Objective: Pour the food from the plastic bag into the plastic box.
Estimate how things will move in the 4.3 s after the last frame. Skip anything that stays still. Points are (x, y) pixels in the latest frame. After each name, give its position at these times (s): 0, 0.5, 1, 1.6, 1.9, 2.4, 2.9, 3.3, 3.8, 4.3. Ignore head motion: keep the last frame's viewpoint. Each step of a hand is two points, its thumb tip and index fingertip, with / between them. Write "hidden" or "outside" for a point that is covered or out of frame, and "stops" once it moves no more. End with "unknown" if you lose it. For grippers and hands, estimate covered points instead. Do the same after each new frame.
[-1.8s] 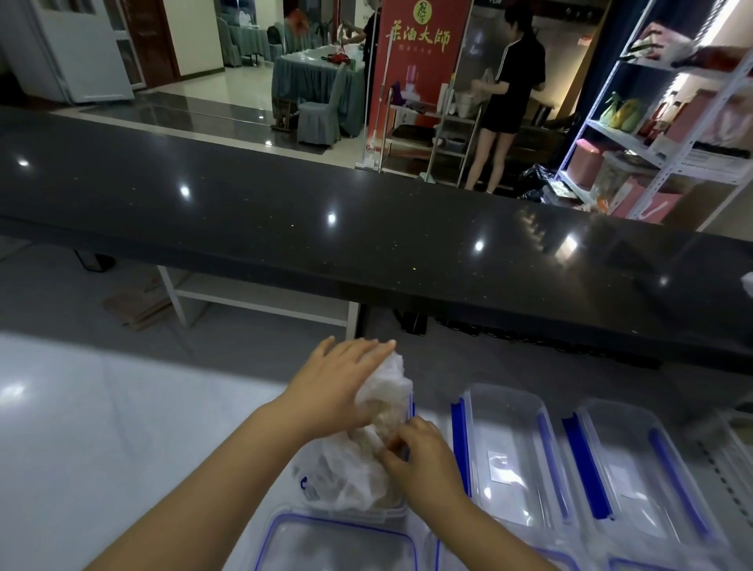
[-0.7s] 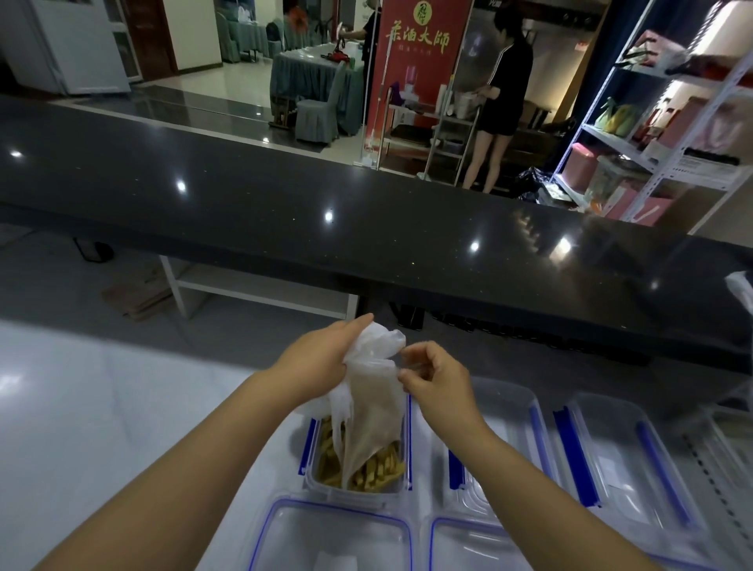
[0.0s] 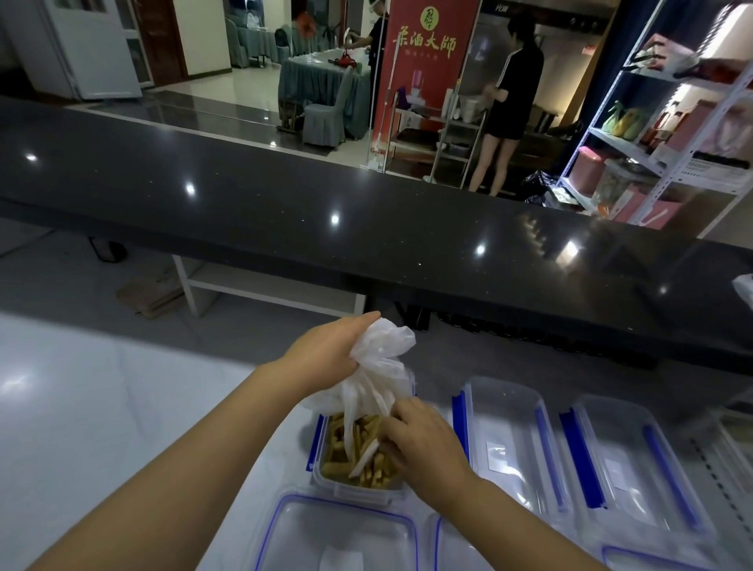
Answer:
white plastic bag: (369, 374) (368, 370) (360, 393) (360, 393) (367, 385) (362, 408) (359, 428) (349, 423) (335, 416) (347, 416)
left hand: (367, 354)/(378, 306) (360, 361)/(371, 309) (340, 394)/(373, 351) (341, 397)/(361, 354) (349, 370)/(364, 353) (346, 424)/(368, 397) (322, 488)/(364, 440) (321, 462)/(361, 414) (317, 437)/(342, 411) (333, 425)/(361, 385)
right hand: (373, 454)/(378, 444) (401, 410)/(403, 410) (364, 422)/(361, 423) (392, 385)/(386, 374) (398, 370)/(393, 375) (403, 390)/(401, 411) (378, 386)/(372, 379) (373, 400)/(368, 399) (354, 426)/(337, 405) (361, 414)/(343, 399)

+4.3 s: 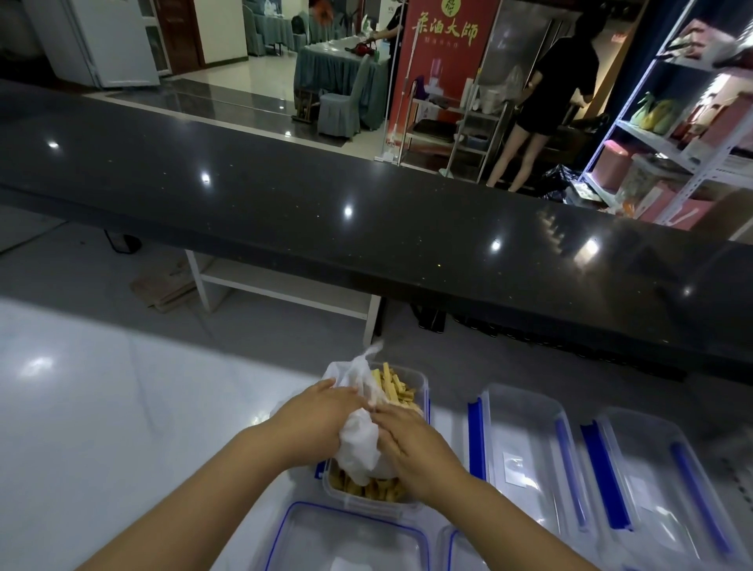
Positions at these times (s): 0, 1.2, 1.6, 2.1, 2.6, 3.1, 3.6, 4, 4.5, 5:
white plastic bag: (360, 424) (396, 406) (417, 375) (458, 372) (485, 417) (412, 419) (387, 376) (433, 377) (420, 393) (424, 407)
left hand: (346, 432)/(375, 391) (382, 409)/(371, 398) (400, 389)/(395, 337) (427, 374)/(429, 323) (349, 407)/(358, 386) (342, 415)/(349, 384) (339, 415)/(346, 383) (338, 415)/(345, 385) (337, 416)/(344, 392) (340, 418)/(349, 397)
right hand: (375, 422)/(357, 405) (362, 463)/(399, 369) (426, 379)/(422, 329) (452, 347)/(469, 309) (489, 368)/(479, 355) (405, 427)/(393, 402) (399, 376)/(391, 361) (387, 384)/(383, 376) (383, 472)/(369, 449) (379, 506)/(368, 475)

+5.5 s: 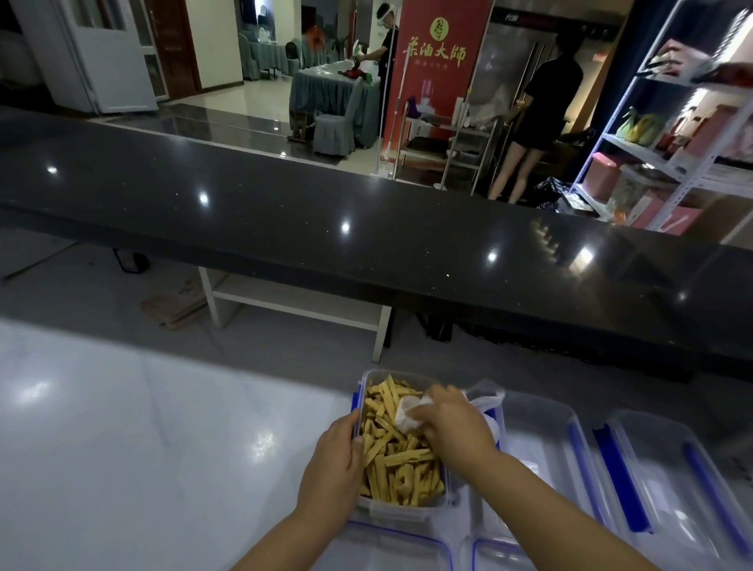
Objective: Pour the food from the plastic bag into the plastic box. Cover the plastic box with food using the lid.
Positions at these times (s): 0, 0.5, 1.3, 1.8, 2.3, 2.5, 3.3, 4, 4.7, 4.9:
white plastic bag: (471, 410) (429, 464) outside outside outside outside outside stops
clear lid with blue rim: (382, 551) (382, 551) (382, 551) (382, 551) (382, 551) (382, 551) (382, 551) (427, 541) (403, 432) (404, 436)
left hand: (362, 429)/(374, 410) (367, 405)/(376, 387) outside outside outside outside outside outside (371, 421)/(366, 431) (369, 424)/(366, 437)
right hand: (420, 416)/(401, 409) (422, 482)/(406, 475) outside outside outside outside outside outside/(488, 538) (436, 434)/(437, 407) (435, 434)/(439, 408)

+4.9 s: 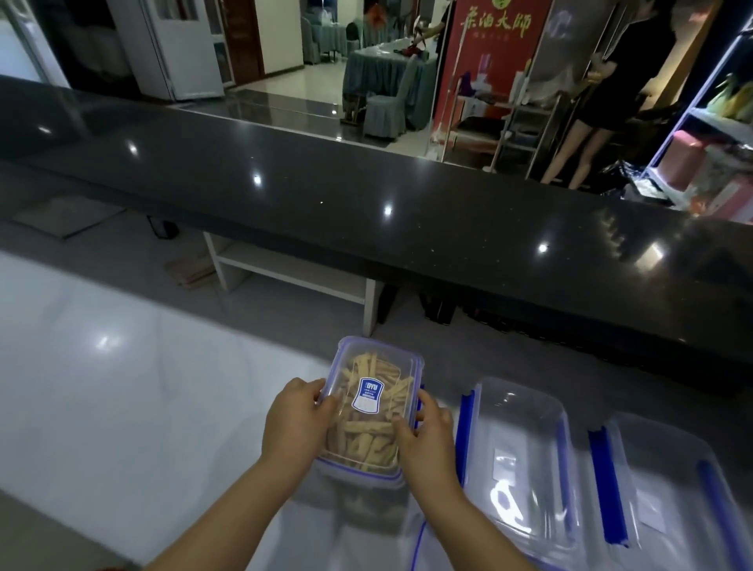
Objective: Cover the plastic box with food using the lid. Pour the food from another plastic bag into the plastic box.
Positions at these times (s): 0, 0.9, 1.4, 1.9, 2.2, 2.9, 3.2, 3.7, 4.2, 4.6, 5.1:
clear lid with blue rim: (369, 406) (343, 412) (336, 411) (365, 413) stops
white plastic bag: outside outside outside outside outside outside outside outside outside (695, 441) (600, 423)
ginger pieces: outside outside outside outside outside outside outside outside outside outside (657, 471)
left hand: (330, 389)/(328, 401) (314, 396)/(309, 391) (322, 406)/(321, 383) (563, 475)/(584, 474) outside outside outside outside outside outside (592, 429)/(599, 370)
right hand: (396, 407)/(408, 383) (373, 423)/(390, 410) (386, 432)/(397, 415) outside/(692, 566) outside outside outside outside outside outside outside

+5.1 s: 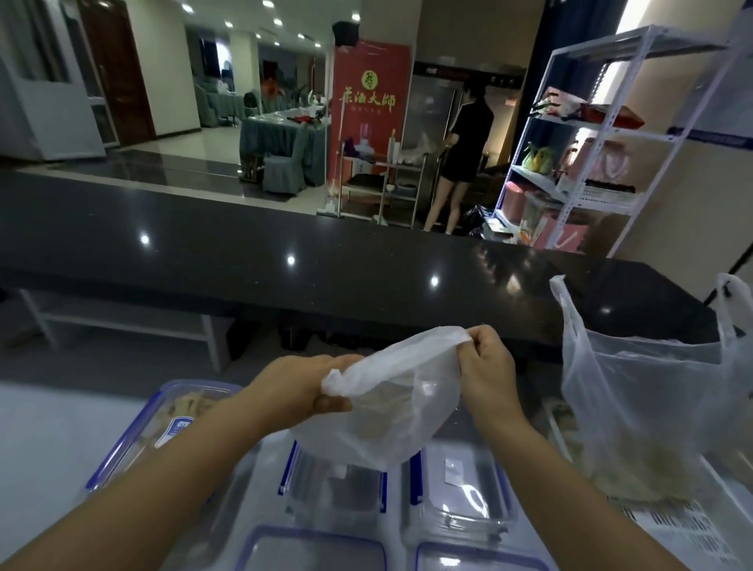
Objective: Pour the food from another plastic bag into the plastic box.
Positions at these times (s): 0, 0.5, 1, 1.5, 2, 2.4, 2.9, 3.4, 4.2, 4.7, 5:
white plastic bag: (382, 400) (364, 421) (332, 447) (319, 452) (340, 429) (344, 414) (334, 452) (322, 459) (325, 455) (398, 450) (365, 447)
ginger pieces: (382, 418) (351, 436) (343, 475) (338, 480) (333, 484) (327, 469) stops
left hand: (353, 401)/(364, 355) (335, 430)/(342, 397) (355, 386)/(357, 381) (315, 428)/(330, 415) (342, 406)/(348, 388) (346, 385)/(353, 368) (313, 463)/(332, 415) (322, 454)/(331, 419) (317, 462)/(335, 432) (299, 449)/(302, 406) (290, 452)/(292, 406)
right hand: (460, 337)/(452, 344) (409, 353)/(404, 344) (390, 386)/(399, 328) (353, 438)/(347, 437) (388, 381)/(382, 384) (383, 379)/(379, 359) (313, 464)/(333, 413) (317, 466)/(318, 428) (323, 459)/(304, 422) (419, 443)/(403, 436) (344, 462)/(355, 412)

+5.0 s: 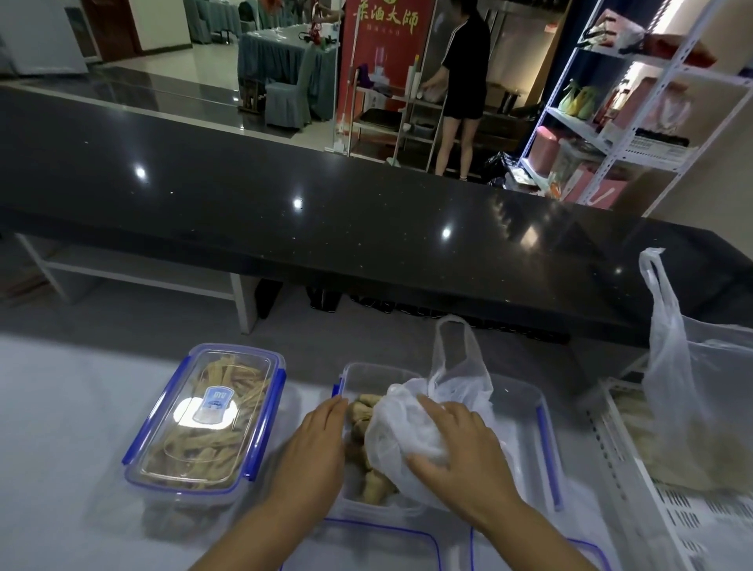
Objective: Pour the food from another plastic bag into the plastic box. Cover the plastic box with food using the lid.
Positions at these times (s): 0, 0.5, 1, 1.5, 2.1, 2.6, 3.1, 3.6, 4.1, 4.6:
white plastic bag: (424, 430) (408, 408) (465, 432) (740, 494) (732, 568) outside outside stops
clear lid with blue rim: (362, 547) (362, 547) (362, 547) (362, 547) (362, 547) (362, 547) (362, 547) outside outside (383, 437)
left hand: (343, 432)/(343, 383) (339, 427)/(339, 387) (492, 473)/(485, 345) (705, 486)/(730, 463) (742, 526)/(746, 507) outside/(716, 557) outside/(678, 540) outside outside (359, 424)/(342, 403)
right hand: (412, 453)/(416, 394) (395, 408)/(391, 391) (465, 420)/(469, 413) outside outside (747, 554)/(727, 506) (714, 543)/(702, 528) outside/(475, 562) outside/(476, 552) (407, 459)/(422, 433)

